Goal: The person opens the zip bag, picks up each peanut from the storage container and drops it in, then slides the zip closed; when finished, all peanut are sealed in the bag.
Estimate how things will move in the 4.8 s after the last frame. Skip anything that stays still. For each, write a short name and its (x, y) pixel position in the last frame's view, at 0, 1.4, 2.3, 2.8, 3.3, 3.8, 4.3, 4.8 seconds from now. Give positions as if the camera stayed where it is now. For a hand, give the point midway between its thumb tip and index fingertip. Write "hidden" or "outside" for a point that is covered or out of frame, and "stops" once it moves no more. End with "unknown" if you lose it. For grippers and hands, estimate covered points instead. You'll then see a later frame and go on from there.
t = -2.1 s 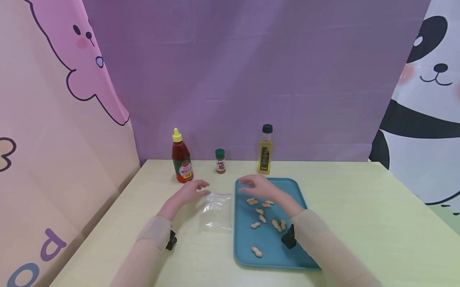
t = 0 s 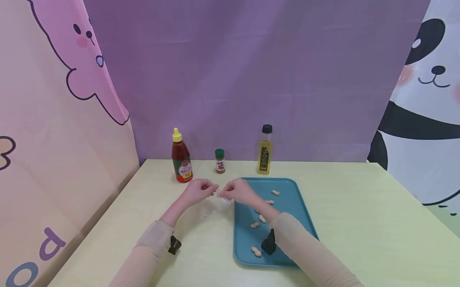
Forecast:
clear zip bag: (215, 206) (217, 197) (215, 192) (214, 190) (212, 188) (213, 191) stops
left hand: (226, 187) (221, 189) (224, 183) (227, 184) (215, 185) (220, 187) (227, 188) (229, 188)
right hand: (229, 193) (232, 193) (231, 185) (230, 184) (231, 184) (231, 183) (230, 186) (232, 187)

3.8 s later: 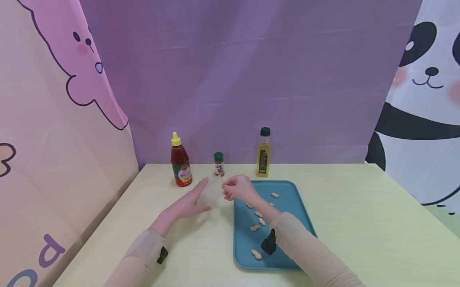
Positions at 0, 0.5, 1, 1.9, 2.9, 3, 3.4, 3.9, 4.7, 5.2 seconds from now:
left hand: (220, 189) (227, 191) (228, 191) (229, 193) stops
right hand: (231, 186) (229, 189) (231, 190) (232, 191) (247, 189) (253, 186) (273, 179) (280, 185) (280, 195) (279, 189)

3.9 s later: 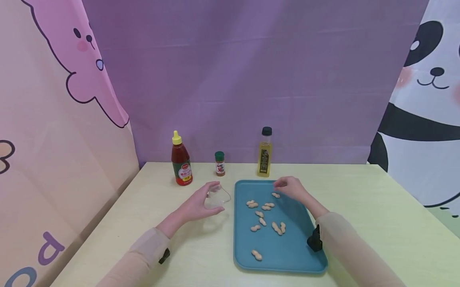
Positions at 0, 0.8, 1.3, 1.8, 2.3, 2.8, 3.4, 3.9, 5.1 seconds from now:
peanut in shell: (276, 195) (274, 197) (272, 190) (254, 187) (237, 193) (227, 199) hidden hidden hidden
right hand: (281, 185) (281, 196) (280, 189) (264, 187) (245, 192) (236, 195) (241, 193) (262, 197) (290, 223)

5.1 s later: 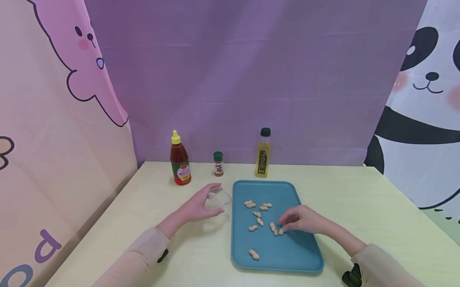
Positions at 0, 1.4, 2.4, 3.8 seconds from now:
peanut in shell: (282, 230) (270, 210) (227, 196) hidden
right hand: (287, 223) (278, 209) (237, 195) (261, 203)

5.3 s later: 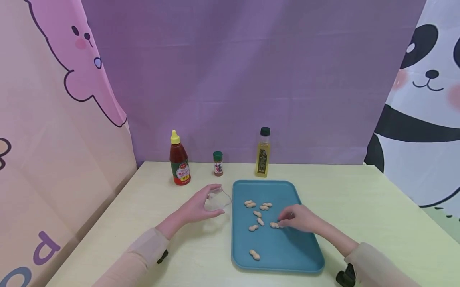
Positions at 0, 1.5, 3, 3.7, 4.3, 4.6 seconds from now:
peanut in shell: (275, 226) (266, 204) hidden hidden hidden hidden
right hand: (285, 220) (277, 205) (237, 197) (261, 189) (272, 198) (275, 203)

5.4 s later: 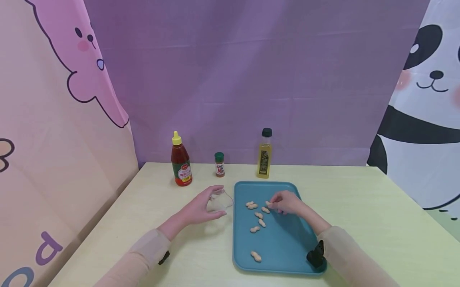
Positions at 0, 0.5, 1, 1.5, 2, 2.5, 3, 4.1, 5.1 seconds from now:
peanut in shell: (268, 203) (252, 197) (231, 197) (226, 198) hidden hidden hidden hidden hidden
peanut in shell: (266, 210) (266, 210) (266, 210) (266, 210) (266, 210) (266, 210) (266, 210) (264, 212) (243, 191)
right hand: (276, 203) (260, 196) (241, 196) (237, 196) (241, 196) (258, 196) (270, 200) (272, 210) (250, 190)

